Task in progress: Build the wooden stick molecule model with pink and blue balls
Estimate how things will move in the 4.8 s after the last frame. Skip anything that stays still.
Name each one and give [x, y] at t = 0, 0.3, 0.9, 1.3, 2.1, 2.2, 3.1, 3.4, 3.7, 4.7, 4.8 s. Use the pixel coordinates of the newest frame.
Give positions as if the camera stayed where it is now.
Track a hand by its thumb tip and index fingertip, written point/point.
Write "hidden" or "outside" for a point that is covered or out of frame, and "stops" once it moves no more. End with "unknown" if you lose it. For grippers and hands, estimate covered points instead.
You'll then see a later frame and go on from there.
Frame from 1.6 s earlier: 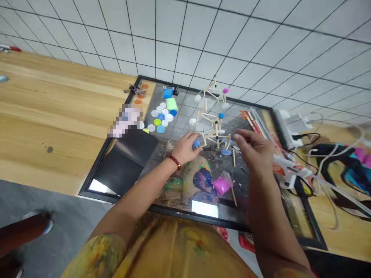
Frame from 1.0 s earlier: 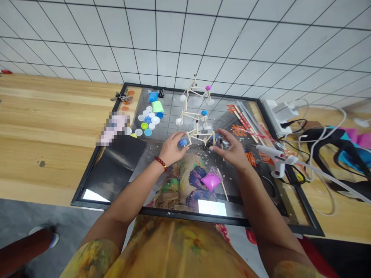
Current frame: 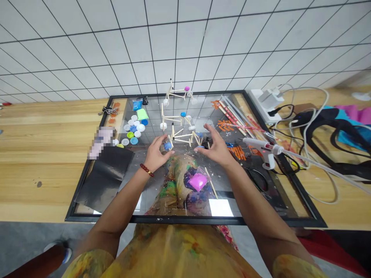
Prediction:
small bag of pink clay: [198, 181] [198, 181] [198, 173] [201, 167] [193, 160] [192, 159] [190, 163] [191, 167] [190, 170] [194, 169] [195, 169]
left hand: [172, 151]/[168, 136] [171, 150]/[161, 132] [200, 191]/[201, 168] [199, 171]/[196, 170] [193, 168]/[190, 162] [190, 165]/[189, 160] [189, 167]/[189, 161] [191, 168]/[189, 168] [189, 168]/[188, 171] [191, 170]/[191, 169] [198, 176]/[194, 171]
right hand: [195, 150]/[204, 124] [212, 147]/[214, 132] [200, 183]/[194, 168] [209, 176]/[210, 172] [200, 169]/[201, 170] [201, 172]/[202, 172] [198, 173]/[194, 167] [198, 178]/[194, 169] [194, 181]/[189, 174] [211, 168]/[211, 167] [211, 168]/[210, 164]

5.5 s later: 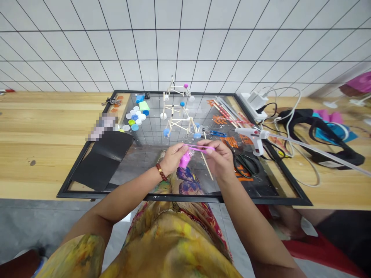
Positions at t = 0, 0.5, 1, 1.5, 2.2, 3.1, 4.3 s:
small bag of pink clay: [185, 159] [187, 157] [190, 159] [192, 162] [192, 160] [193, 158] [191, 166]
small piece of pink clay: [210, 149] [204, 154] [201, 156] [199, 158] [205, 155] hidden [205, 156]
left hand: [190, 145]/[188, 152] [192, 149]/[189, 150] [192, 151]/[197, 151] [197, 155]/[195, 157] [189, 154]/[189, 155] [196, 153]/[197, 147] [198, 155]/[194, 159]
right hand: [210, 148]/[209, 150] [192, 154]/[194, 156] [192, 161]/[194, 163] [196, 156]/[198, 159] [192, 155]/[195, 158] [201, 148]/[201, 151] [195, 155]/[197, 158]

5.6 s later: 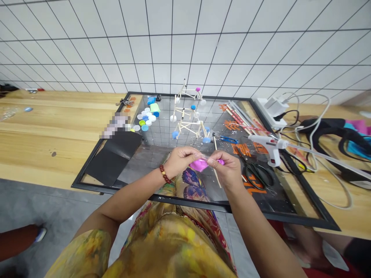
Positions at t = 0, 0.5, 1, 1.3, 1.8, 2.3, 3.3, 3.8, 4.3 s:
small bag of pink clay: [199, 164] [152, 136] [156, 139] stops
small piece of pink clay: [220, 161] [213, 157] [212, 159] [210, 161] [207, 163] [198, 159] [194, 164] [193, 163] [194, 161]
left hand: [205, 156]/[204, 158] [148, 128]/[150, 122] [149, 144]/[147, 133] [134, 163]/[128, 151] [131, 177]/[127, 169] [197, 176]/[201, 168] [194, 166]/[199, 158] [188, 161]/[194, 163] [196, 163]/[195, 159]
right hand: [206, 159]/[210, 162] [205, 161]/[205, 152] [203, 160]/[203, 155] [200, 162]/[200, 159] [198, 163]/[199, 161] [195, 164]/[196, 153] [194, 160]/[197, 166] [192, 169]/[192, 162] [194, 164]/[193, 159]

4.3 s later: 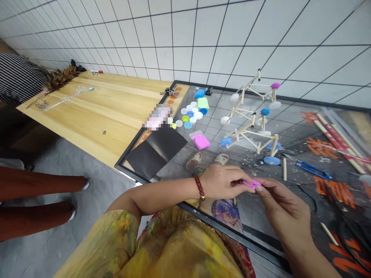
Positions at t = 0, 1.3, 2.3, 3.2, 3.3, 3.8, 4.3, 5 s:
small piece of pink clay: [252, 184] [250, 185] [260, 181] [256, 180] [252, 173] [255, 181] [266, 176] [271, 174]
left hand: [257, 190]/[253, 182] [256, 182]/[259, 184] [269, 184]/[258, 186] [262, 188]/[255, 180] [256, 181]/[250, 175] [246, 180]/[255, 182] [277, 184]/[272, 179] [283, 177]/[279, 176]
right hand: [251, 189]/[250, 181] [248, 194]/[255, 186] [265, 188]/[261, 173] [258, 190]/[262, 179] [254, 192]/[260, 177] [260, 189]/[271, 175] [271, 184]/[271, 177] [274, 180]/[275, 177]

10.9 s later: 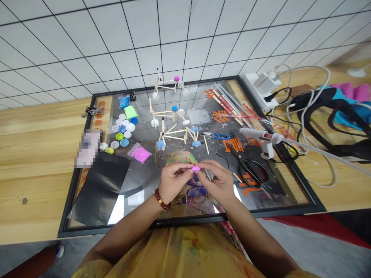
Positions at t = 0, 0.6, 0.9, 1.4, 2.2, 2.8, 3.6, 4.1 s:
left hand: [195, 170]/[195, 168] [192, 167]/[191, 162] [197, 171]/[194, 161] [194, 170]/[192, 161] [193, 166]/[191, 163] [193, 167]/[193, 161] [197, 170]/[197, 166] [191, 166]/[191, 163]

